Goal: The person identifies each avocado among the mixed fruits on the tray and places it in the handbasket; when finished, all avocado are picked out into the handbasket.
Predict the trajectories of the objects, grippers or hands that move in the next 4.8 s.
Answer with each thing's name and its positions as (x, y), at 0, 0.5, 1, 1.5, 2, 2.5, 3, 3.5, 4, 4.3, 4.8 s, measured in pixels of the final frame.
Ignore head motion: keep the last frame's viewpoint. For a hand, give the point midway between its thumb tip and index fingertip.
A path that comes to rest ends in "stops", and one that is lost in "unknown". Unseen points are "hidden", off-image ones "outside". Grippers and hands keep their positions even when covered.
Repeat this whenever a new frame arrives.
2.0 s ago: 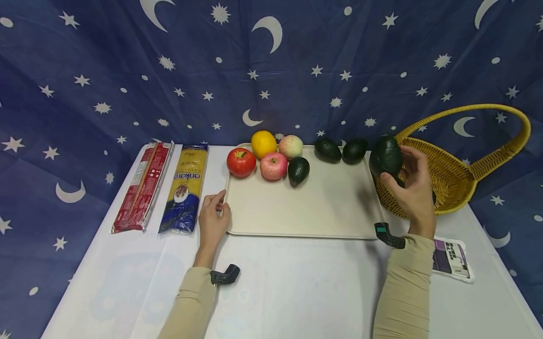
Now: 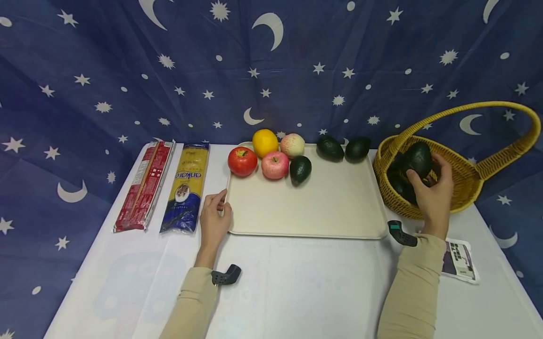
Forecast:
dark green avocado: (417, 161) (417, 164) (419, 166) (416, 168) (414, 170) (412, 171) stops
right hand: (420, 162) (420, 162) (420, 163) (417, 164) (416, 167) (415, 168) (417, 165) (421, 159) (416, 154) (400, 153) (359, 158)

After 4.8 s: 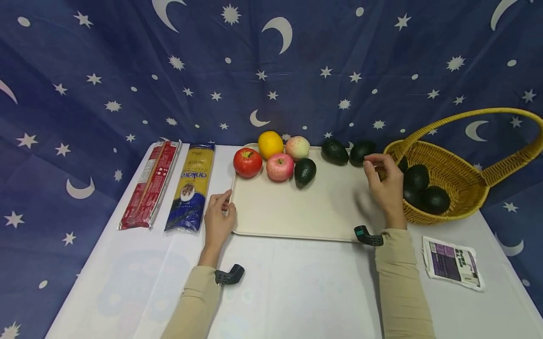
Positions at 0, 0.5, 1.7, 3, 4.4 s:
dark green avocado: (305, 172) (305, 172) (306, 173) (319, 174) (331, 186)
right hand: (365, 161) (332, 167) (307, 173) (320, 173) (335, 180)

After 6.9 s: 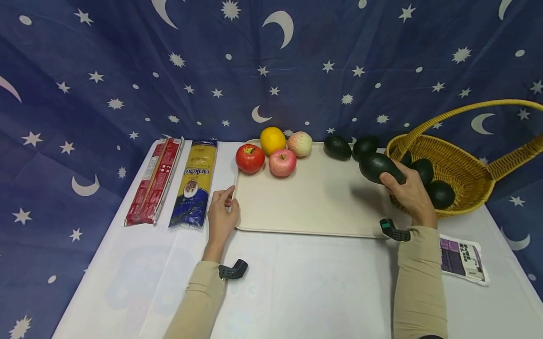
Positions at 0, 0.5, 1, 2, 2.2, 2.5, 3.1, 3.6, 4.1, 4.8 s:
dark green avocado: (381, 169) (392, 170) (408, 169) (424, 166) (427, 165) (432, 164) (443, 162) (451, 166) stops
right hand: (378, 168) (389, 167) (404, 168) (421, 166) (426, 164) (432, 162) (444, 162) (451, 163) stops

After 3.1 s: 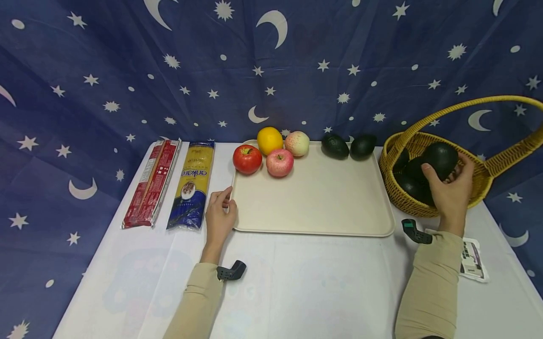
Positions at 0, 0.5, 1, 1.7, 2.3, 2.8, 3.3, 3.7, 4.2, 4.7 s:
dark green avocado: (440, 160) (447, 164) (451, 167) (449, 168) (444, 171) stops
right hand: (440, 160) (448, 161) (454, 163) (451, 164) (447, 168) (450, 168) (451, 161) (425, 164) (396, 169) (361, 164)

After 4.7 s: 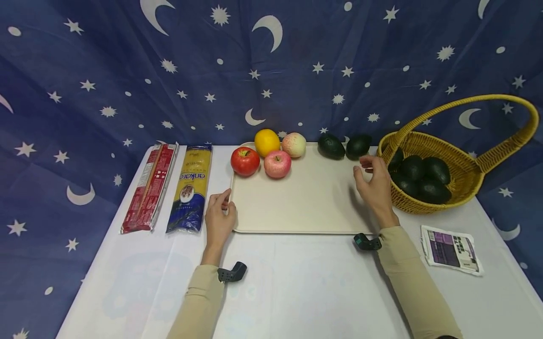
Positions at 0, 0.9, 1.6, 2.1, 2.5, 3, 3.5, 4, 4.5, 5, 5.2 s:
dark green avocado: (331, 147) (329, 145) (325, 146) (328, 145) (338, 147) (350, 152) (362, 167) (381, 166) (393, 166) (407, 169) (413, 169)
right hand: (357, 163) (330, 144) (323, 145) (325, 144) (333, 142) (347, 147) (362, 161) (378, 160) (389, 159) (404, 164) (412, 163)

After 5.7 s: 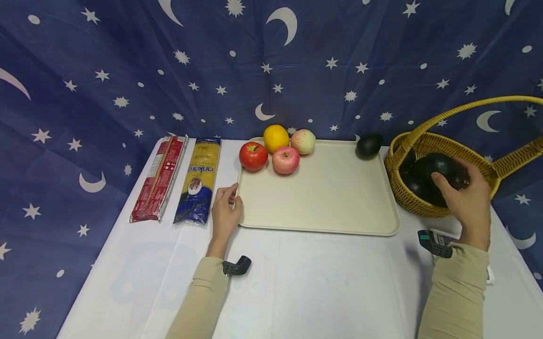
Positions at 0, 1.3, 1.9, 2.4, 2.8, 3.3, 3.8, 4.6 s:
dark green avocado: (440, 172) (442, 148) (435, 145) (430, 147) (428, 152) (429, 154) (425, 158) (425, 158)
right hand: (444, 165) (442, 142) (432, 141) (429, 144) (428, 148) (426, 145) (430, 139) (420, 144)

